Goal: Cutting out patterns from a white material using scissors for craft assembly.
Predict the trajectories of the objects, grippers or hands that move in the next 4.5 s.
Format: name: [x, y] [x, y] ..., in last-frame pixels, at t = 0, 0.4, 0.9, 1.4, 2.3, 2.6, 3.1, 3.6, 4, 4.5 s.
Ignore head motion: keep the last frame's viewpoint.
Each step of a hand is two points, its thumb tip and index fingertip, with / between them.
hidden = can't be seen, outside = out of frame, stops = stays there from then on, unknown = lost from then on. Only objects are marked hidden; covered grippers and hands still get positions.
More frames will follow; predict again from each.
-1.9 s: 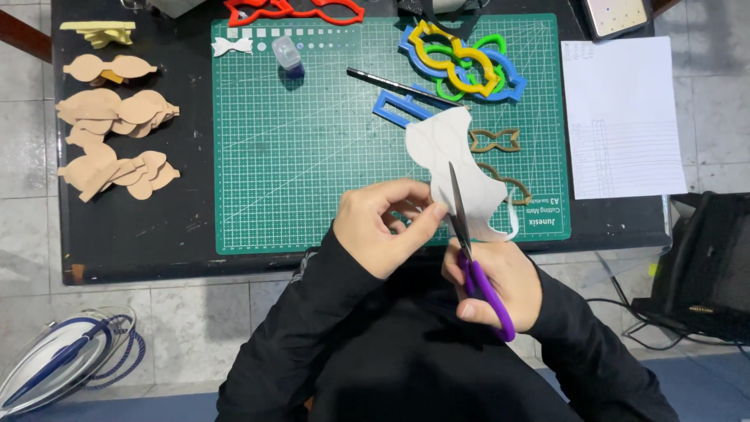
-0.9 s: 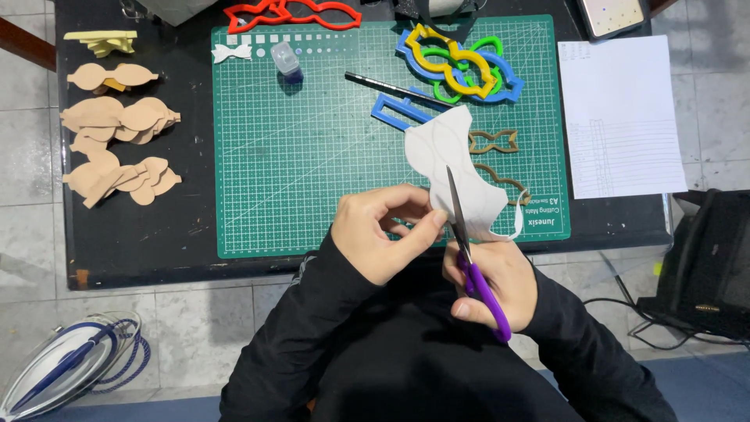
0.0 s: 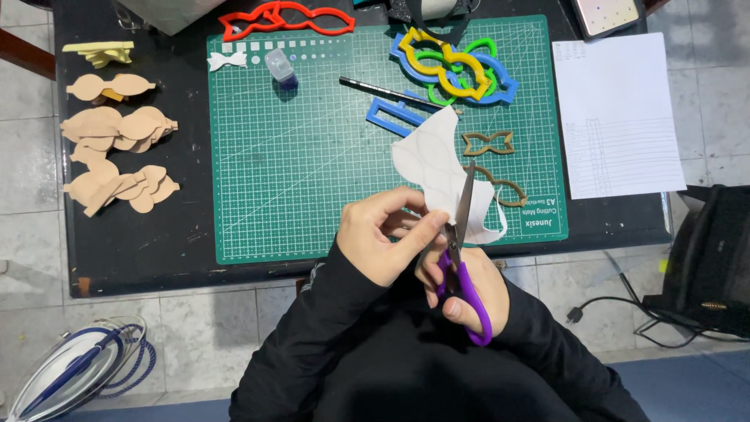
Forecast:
purple-handled scissors: [456, 257] [457, 256] [459, 256] [463, 260] [464, 261] [464, 262] [463, 262] [467, 265] stops
white sheet with traced patterns: [443, 173] [443, 173] [443, 175] [445, 178] [449, 184] [450, 184] [457, 190] [460, 193] [466, 198] [467, 201]
left hand: [442, 215]/[434, 218] [443, 215]/[435, 218] [449, 216]/[435, 217] [442, 215]/[430, 223] [442, 218]/[430, 230] [441, 220]/[430, 230] [441, 221]/[438, 230] [441, 226]/[437, 233] stops
right hand: [442, 316]/[434, 287] [444, 309]/[441, 292] [443, 311]/[438, 284] [446, 312]/[452, 292] [448, 317]/[453, 292] [448, 315]/[460, 294] [449, 321]/[456, 295] [449, 324]/[466, 300] [456, 329]/[460, 295] [457, 328]/[474, 302]

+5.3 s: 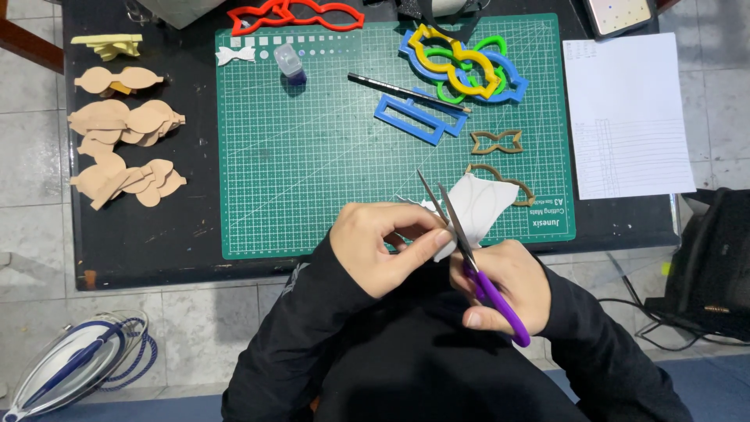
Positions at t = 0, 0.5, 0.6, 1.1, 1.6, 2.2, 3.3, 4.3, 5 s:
purple-handled scissors: [472, 264] [472, 264] [471, 264] [455, 265] [452, 265] [451, 265] [455, 262] [457, 259] [462, 263]
white sheet with traced patterns: [477, 205] [475, 204] [473, 205] [464, 199] [460, 199] [458, 199] [457, 199] [459, 196] [468, 205]
left hand: [447, 232]/[443, 238] [445, 232]/[443, 236] [442, 228]/[438, 228] [442, 224]/[438, 224] [443, 226]/[435, 228] [439, 214]/[434, 216] [444, 222]/[437, 220] [445, 213]/[443, 225] [442, 222]/[439, 228]
right hand: [456, 326]/[473, 297] [455, 320]/[475, 297] [452, 321]/[475, 297] [431, 319]/[445, 295] [428, 315]/[442, 291] [427, 315]/[441, 290] [435, 317]/[437, 289] [439, 303]/[440, 287] [450, 313]/[452, 299]

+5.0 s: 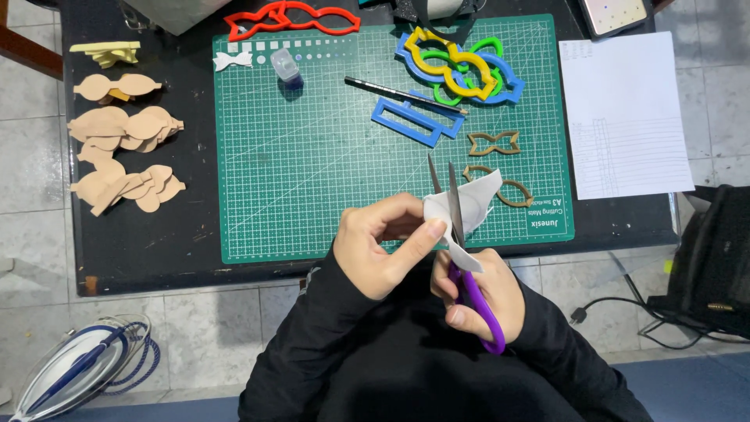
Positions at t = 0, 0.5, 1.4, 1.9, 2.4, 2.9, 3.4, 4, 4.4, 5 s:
purple-handled scissors: [462, 264] [462, 264] [468, 266] [466, 265] [469, 267] [469, 266] [476, 269] [478, 268] [466, 266] [462, 249]
white sheet with traced patterns: [466, 206] [470, 212] [472, 221] [474, 227] [474, 232] [472, 235] [475, 243] [477, 240] [471, 233] [471, 225]
left hand: [440, 223]/[438, 230] [441, 223]/[436, 234] [444, 227]/[442, 230] [443, 226]/[447, 232] [444, 228]/[445, 235] [446, 229]/[447, 238] [446, 233]/[448, 239] [446, 234]/[448, 243] [448, 233]/[450, 242] [441, 224]/[443, 225]
right hand: [449, 314]/[452, 300] [453, 317]/[451, 292] [458, 321]/[467, 304] [453, 331]/[459, 300] [459, 329]/[472, 305] [465, 333]/[465, 297] [461, 329]/[481, 301] [461, 328]/[484, 305] [442, 323]/[463, 303] [439, 301]/[456, 289]

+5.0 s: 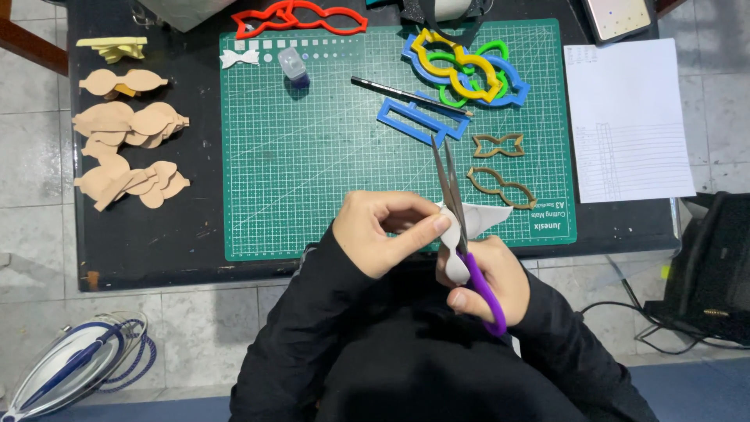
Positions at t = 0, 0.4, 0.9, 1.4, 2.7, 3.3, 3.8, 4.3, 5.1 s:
purple-handled scissors: [465, 246] [467, 200] [512, 205] [529, 207] [525, 195] [605, 138] [484, 170] [454, 181] [484, 195]
white sheet with traced patterns: [478, 219] [396, 177] [396, 177] [396, 177] [434, 179] [455, 201] [389, 213] [371, 190] [390, 205]
white bow cutout: [452, 244] [394, 167] [232, 48] [222, 56] stops
left hand: [445, 221]/[447, 222] [397, 167]/[398, 159] [238, 32]/[225, 50] [238, 64]/[244, 62] [432, 177]/[426, 165] [437, 204]/[421, 194] [376, 190]/[373, 167] [402, 234]/[394, 198] [407, 232]/[392, 196]
right hand: [442, 297]/[458, 286] [446, 244]/[454, 248] [479, 236]/[487, 243] [498, 238]/[503, 242] [482, 224]/[494, 227] [516, 164]/[552, 172] [455, 229]/[455, 178] [409, 219]/[429, 199] [428, 227]/[460, 216]

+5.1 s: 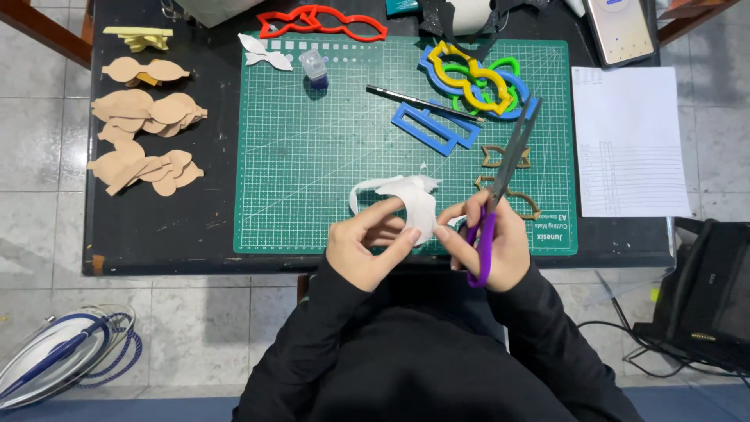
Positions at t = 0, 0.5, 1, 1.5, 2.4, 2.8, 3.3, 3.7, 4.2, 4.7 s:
purple-handled scissors: [493, 205] [447, 289] [431, 265] [430, 265] [431, 264] [435, 265] [437, 266] [440, 268] stops
white sheet with traced patterns: [412, 202] [385, 174] [389, 181] [393, 181] [390, 182] [382, 188] [380, 184] [379, 181] [385, 173] [388, 170]
left hand: [418, 234]/[405, 200] [401, 215]/[372, 165] [411, 228]/[384, 178] [410, 228]/[381, 179] [411, 227]/[382, 185] [416, 232]/[390, 185] [418, 234]/[389, 181] [416, 234]/[391, 184] [422, 238]/[399, 190] [423, 240]/[401, 189]
right hand: [438, 232]/[469, 223] [440, 340]/[441, 316] [415, 319]/[423, 293] [412, 315]/[423, 290] [412, 316]/[427, 294] [425, 316]/[423, 294] [424, 313]/[427, 298] [425, 313]/[432, 303] [433, 319]/[434, 298] [439, 319]/[441, 303]

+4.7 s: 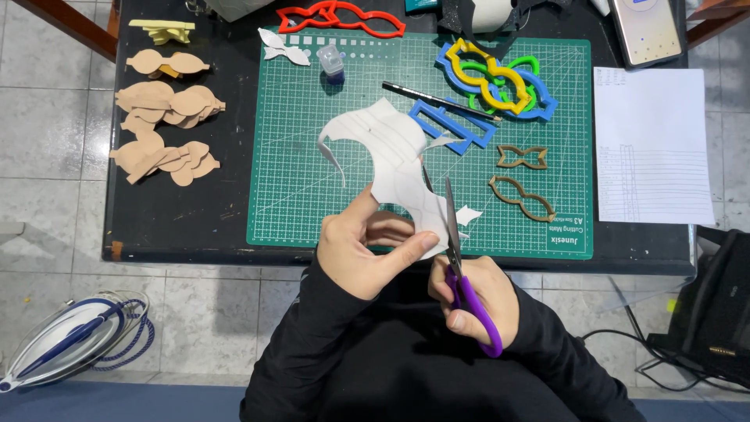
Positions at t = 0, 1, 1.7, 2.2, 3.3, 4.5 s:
white sheet with traced patterns: [401, 166] [411, 165] [426, 171] [433, 175] [440, 184] [437, 192]
left hand: [434, 238]/[414, 186] [435, 242]/[413, 203] [436, 248]/[420, 185] [437, 253]/[427, 199] [435, 253]/[435, 185] [420, 235]/[423, 178]
right hand: [449, 318]/[451, 303] [451, 327]/[455, 304] [462, 332]/[468, 307] [464, 328]/[475, 307] [469, 328]/[482, 305] [461, 330]/[484, 308]

